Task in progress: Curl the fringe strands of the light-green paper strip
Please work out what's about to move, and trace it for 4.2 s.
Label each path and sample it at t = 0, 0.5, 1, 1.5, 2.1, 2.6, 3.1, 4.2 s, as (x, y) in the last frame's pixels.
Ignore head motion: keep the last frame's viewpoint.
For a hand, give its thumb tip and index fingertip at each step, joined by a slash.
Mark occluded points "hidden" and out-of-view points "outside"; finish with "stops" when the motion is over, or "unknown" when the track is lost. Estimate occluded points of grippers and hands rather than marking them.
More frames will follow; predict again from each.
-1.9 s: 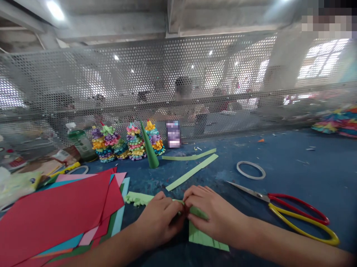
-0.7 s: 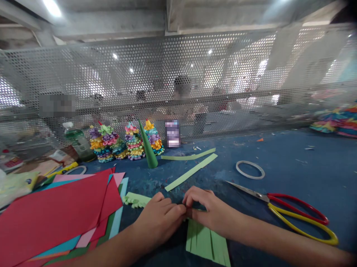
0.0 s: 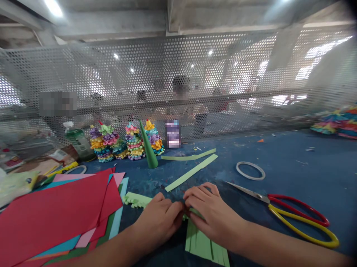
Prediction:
left hand: (180, 211)/(181, 214) (181, 213)/(183, 211) (184, 216)/(185, 217) (186, 217)/(184, 215) (185, 217)/(183, 213) (185, 217)/(181, 218) (186, 215)/(182, 215) (182, 211)/(181, 212)

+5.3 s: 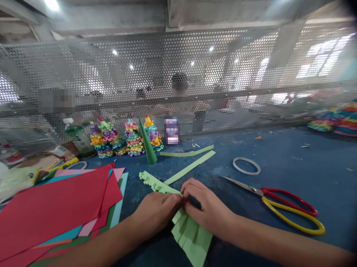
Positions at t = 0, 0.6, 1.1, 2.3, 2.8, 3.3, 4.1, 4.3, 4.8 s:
light-green fringed paper strip: (177, 202) (177, 205) (180, 202) (167, 193) (165, 194) (162, 197) stops
left hand: (176, 205)/(177, 205) (173, 204)/(178, 201) (179, 203)/(182, 196) (183, 214)/(181, 204) (178, 202)/(175, 203) (181, 209)/(178, 208) (180, 217)/(182, 215) (181, 218)/(182, 216) (182, 216)/(184, 211)
right hand: (189, 204)/(188, 206) (186, 198)/(183, 196) (195, 201)/(185, 193) (195, 183)/(187, 179) (188, 199)/(184, 201) (189, 208)/(186, 208) (191, 213)/(190, 215) (192, 212)/(191, 216) (191, 210)/(190, 213)

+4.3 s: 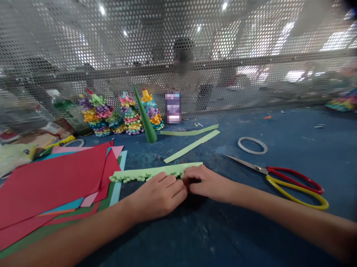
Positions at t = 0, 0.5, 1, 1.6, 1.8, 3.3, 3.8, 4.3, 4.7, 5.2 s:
left hand: (181, 193)/(181, 191) (181, 191)/(184, 186) (181, 185)/(177, 187) (180, 184)/(180, 184) (180, 183)/(180, 184) (179, 182)/(179, 182) (182, 183)/(179, 183) (181, 184)/(177, 184) (180, 182)/(178, 181) (181, 180)/(177, 181)
right hand: (192, 188)/(190, 192) (191, 186)/(189, 189) (191, 185)/(188, 186) (188, 183)/(189, 183) (188, 181)/(188, 182) (186, 180)/(186, 181) (186, 179)/(189, 182) (188, 181)/(188, 182) stops

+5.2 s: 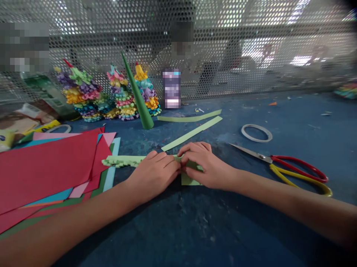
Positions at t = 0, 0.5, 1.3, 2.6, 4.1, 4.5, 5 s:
left hand: (180, 170)/(176, 170) (178, 171)/(175, 171) (178, 170)/(175, 170) (177, 169)/(176, 167) (175, 167)/(173, 166) (172, 166)/(171, 165) (175, 177)/(179, 172)
right hand: (186, 168)/(186, 169) (186, 166)/(183, 170) (185, 166)/(185, 169) (189, 166)/(186, 170) (185, 166)/(183, 166) (184, 183)/(183, 179) (187, 176)/(185, 176)

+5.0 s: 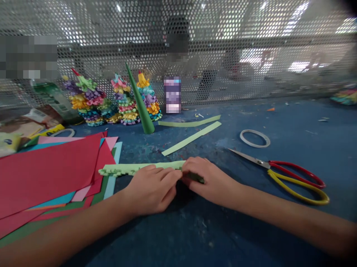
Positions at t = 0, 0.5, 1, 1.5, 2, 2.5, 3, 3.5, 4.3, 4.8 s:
light-green fringed paper strip: (156, 168) (156, 168) (155, 167) (154, 168) (153, 171) (153, 170) (152, 174) stops

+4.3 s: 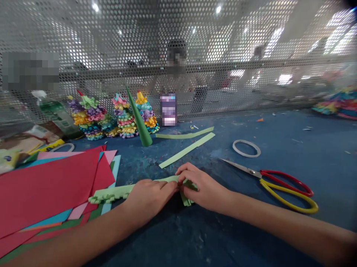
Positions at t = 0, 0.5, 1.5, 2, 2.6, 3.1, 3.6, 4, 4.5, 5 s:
light-green fringed paper strip: (150, 188) (149, 189) (153, 190) (155, 190) (157, 190) (159, 187) (163, 177) (171, 173) (170, 172) (169, 170)
left hand: (173, 191)/(172, 189) (169, 189)/(172, 188) (172, 190)/(172, 187) (172, 189)/(173, 187) (172, 191)/(174, 187) (171, 191)/(174, 187) (169, 189)/(175, 179) (170, 192)/(178, 184) (184, 187)/(189, 182) (181, 165)/(183, 161)
right hand: (185, 188)/(180, 188) (184, 186)/(183, 188) (186, 187)/(180, 187) (183, 186)/(180, 187) (183, 189)/(180, 189) (181, 185)/(180, 187) (182, 176)/(183, 178) (183, 175)/(184, 174) (191, 169)/(188, 171) (187, 168)/(183, 166)

